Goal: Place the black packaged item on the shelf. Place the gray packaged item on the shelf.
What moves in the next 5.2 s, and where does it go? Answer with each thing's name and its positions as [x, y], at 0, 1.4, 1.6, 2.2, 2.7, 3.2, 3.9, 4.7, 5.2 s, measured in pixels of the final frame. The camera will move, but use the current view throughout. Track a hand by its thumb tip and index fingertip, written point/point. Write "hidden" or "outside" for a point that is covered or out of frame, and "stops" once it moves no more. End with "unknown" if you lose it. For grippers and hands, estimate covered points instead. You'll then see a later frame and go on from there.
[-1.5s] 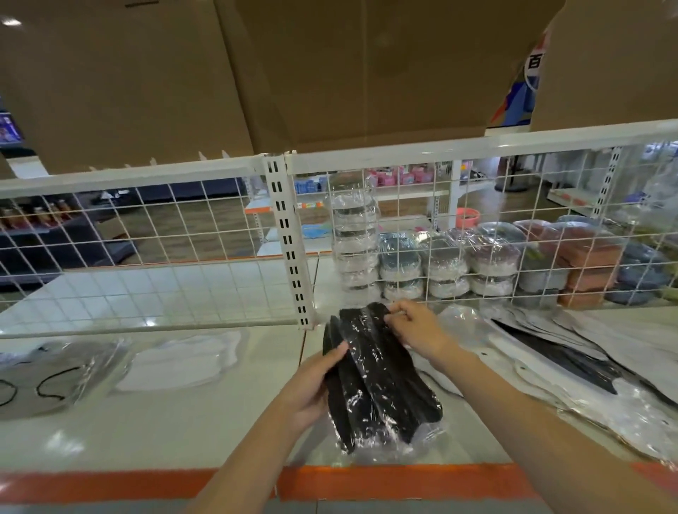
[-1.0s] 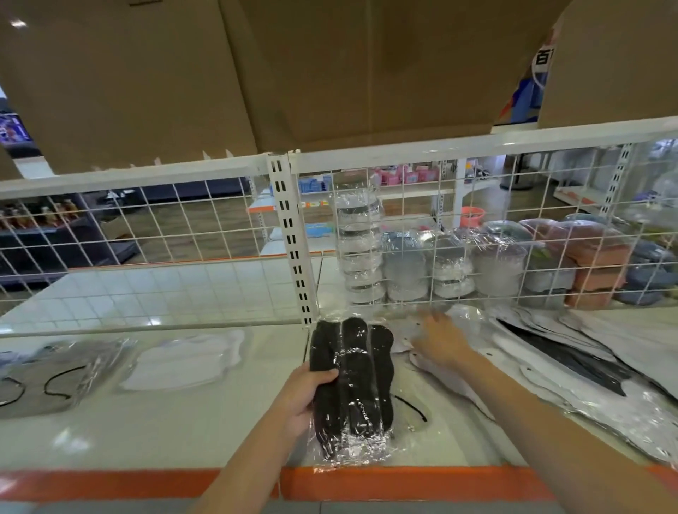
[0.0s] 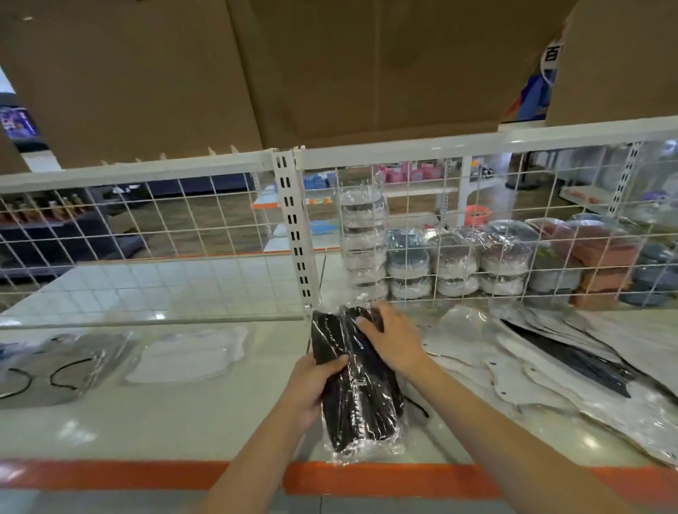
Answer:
bundle of black masks in clear plastic: [357, 378] [326, 378] [322, 373] [325, 386] [225, 387] [91, 404] outside outside outside
left hand: [351, 356]/[351, 351] [275, 390]/[269, 377] [278, 384]/[257, 362] [283, 414]/[265, 393] [129, 410]/[112, 391] outside outside outside [191, 349]/[203, 337]
right hand: [355, 316]/[364, 311] [356, 359]/[358, 339] [354, 353]/[360, 326] [353, 382]/[354, 362] [201, 376]/[218, 360] [15, 404]/[13, 405] outside [15, 356]/[31, 340] [238, 341]/[245, 324]

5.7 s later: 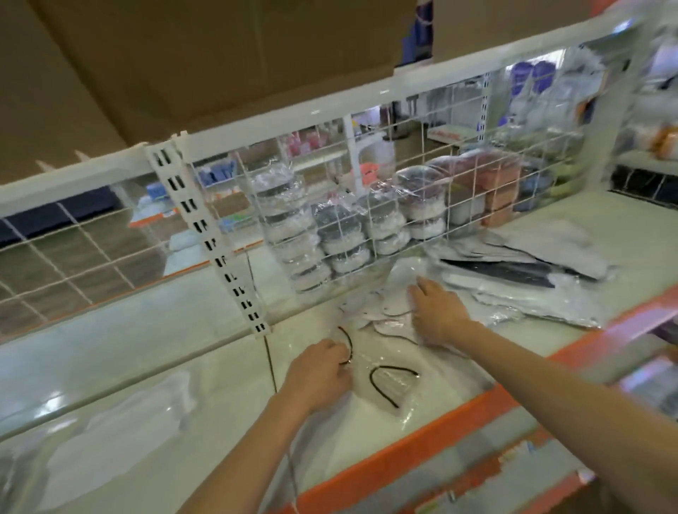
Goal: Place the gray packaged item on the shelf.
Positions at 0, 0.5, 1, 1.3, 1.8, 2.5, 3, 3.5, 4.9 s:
bundle of gray masks with black loops in clear plastic: hidden hidden [392, 300] [336, 334] [304, 369] [354, 349] [331, 339] [321, 329] [298, 363]
small bundle of black masks in clear plastic: hidden [360, 311] [323, 341] [340, 376] [295, 412] [313, 319] [268, 318] [269, 308] [346, 412]
left hand: [349, 363]/[349, 358] [349, 314]/[352, 313] [303, 333]/[318, 331] [337, 331]/[338, 328] [301, 364]/[304, 356] [332, 328]/[343, 331] [306, 316]/[303, 318] [301, 314]/[298, 314] [289, 349]/[297, 342]
right hand: [414, 314]/[410, 281] [351, 262]/[340, 282] [375, 284]/[397, 292] [336, 292]/[337, 280] [373, 293]/[388, 299] [342, 289]/[366, 286] [339, 328]/[335, 340] [351, 296]/[354, 300] [355, 286]/[362, 266]

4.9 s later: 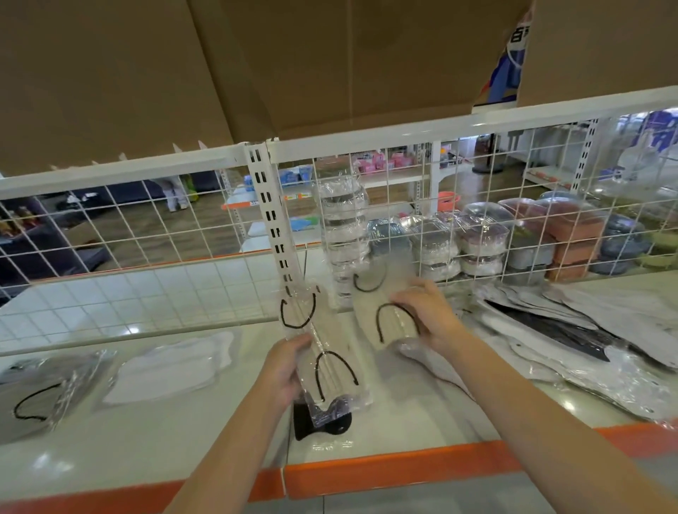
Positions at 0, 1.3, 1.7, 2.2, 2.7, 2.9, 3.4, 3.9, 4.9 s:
bundle of gray masks with black loops in clear plastic: [320, 352] [339, 336] [381, 342] [405, 341] [360, 317] [367, 342] [377, 336] [376, 353] [152, 405]
left hand: [315, 337]/[324, 334] [337, 336]/[342, 334] [400, 335]/[375, 329] [411, 342]/[419, 339] [338, 321]/[321, 288] [340, 355]/[323, 319] [363, 360]/[357, 341] [360, 365]/[345, 345] [31, 431]/[3, 413]
right hand: [387, 299]/[400, 282] [445, 333]/[455, 309] [451, 324]/[441, 311] [468, 327]/[462, 332] [418, 317]/[416, 313] [414, 340]/[409, 314] [433, 340]/[434, 310] [423, 349]/[424, 329] [110, 399]/[122, 393]

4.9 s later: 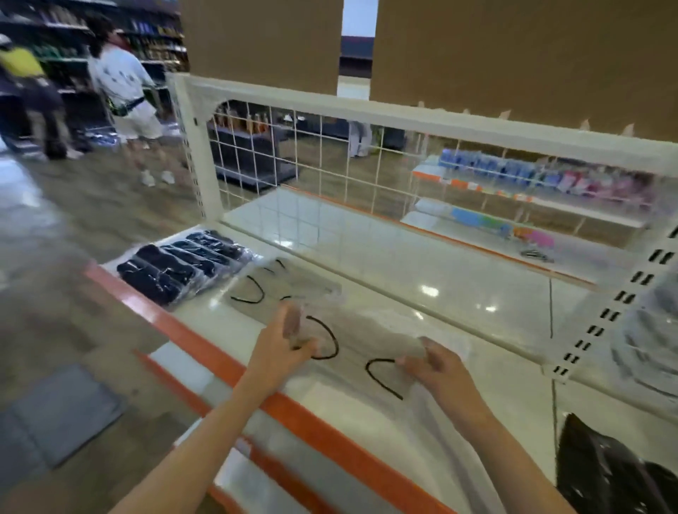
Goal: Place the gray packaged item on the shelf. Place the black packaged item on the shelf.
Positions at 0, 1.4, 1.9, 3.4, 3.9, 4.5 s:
bundle of gray masks with black loops in clear plastic: [355, 352] [289, 303] stops
small bundle of black masks in clear plastic: [609, 472] [609, 472] [625, 502] outside outside outside
left hand: [318, 346]/[301, 314] [418, 380]/[427, 371] [586, 491]/[567, 465] outside outside [667, 476]/outside
right hand: [392, 364]/[399, 362] [472, 402]/[478, 386] [590, 498]/[621, 487] outside outside outside

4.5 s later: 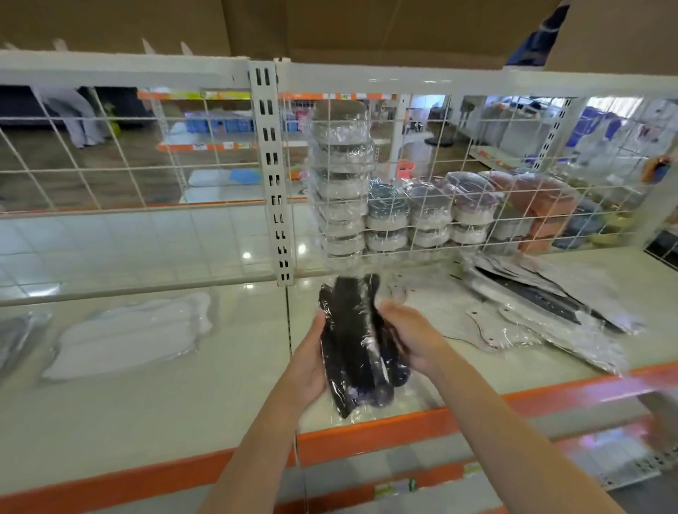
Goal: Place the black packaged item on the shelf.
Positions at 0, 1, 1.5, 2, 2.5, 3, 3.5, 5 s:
small bundle of black masks in clear plastic: [360, 342] [351, 348] [353, 344] [323, 308] [319, 296] [313, 335] [43, 379] outside
left hand: [331, 313]/[355, 317] [342, 343]/[346, 330] [340, 313]/[351, 320] [320, 302]/[311, 290] [241, 324]/[220, 302] [257, 349]/[247, 332] outside outside
right hand: [371, 312]/[364, 322] [417, 317]/[421, 314] [371, 298]/[369, 307] [340, 337]/[345, 326] [362, 293]/[379, 293] [351, 324]/[346, 310] [139, 380]/[143, 370] outside

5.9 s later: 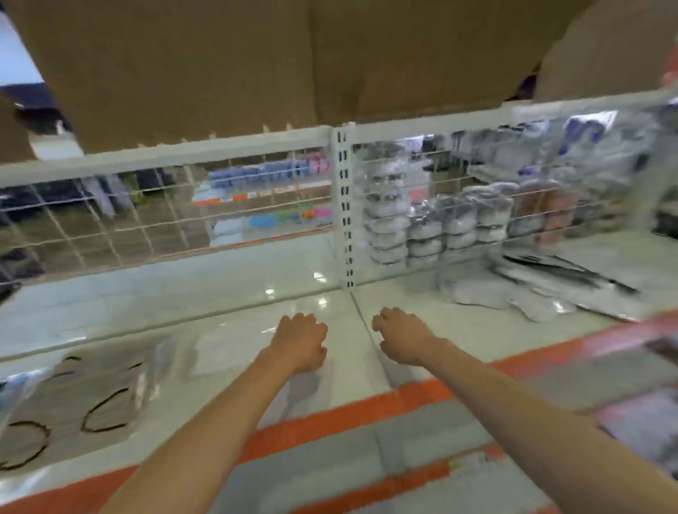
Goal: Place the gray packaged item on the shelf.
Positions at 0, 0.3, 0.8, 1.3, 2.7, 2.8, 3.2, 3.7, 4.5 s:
small bundle of gray masks with black loops in clear plastic: hidden hidden hidden [477, 275] [490, 314] [489, 312] [488, 310] [481, 311] [500, 258]
left hand: [323, 344]/[318, 332] [457, 344]/[454, 332] [464, 307]/[460, 301] [472, 259]/[466, 269] [482, 310]/[481, 301] [481, 311]/[480, 301] [475, 303]/[482, 299] [485, 319]/[477, 315] [480, 289]/[477, 294]
right hand: [380, 338]/[373, 323] [514, 344]/[504, 328] [514, 301]/[515, 291] [475, 254]/[484, 253] [517, 279]/[506, 271] [518, 278]/[507, 268] [512, 267]/[504, 267] [535, 285]/[522, 281] [525, 277]/[546, 276]

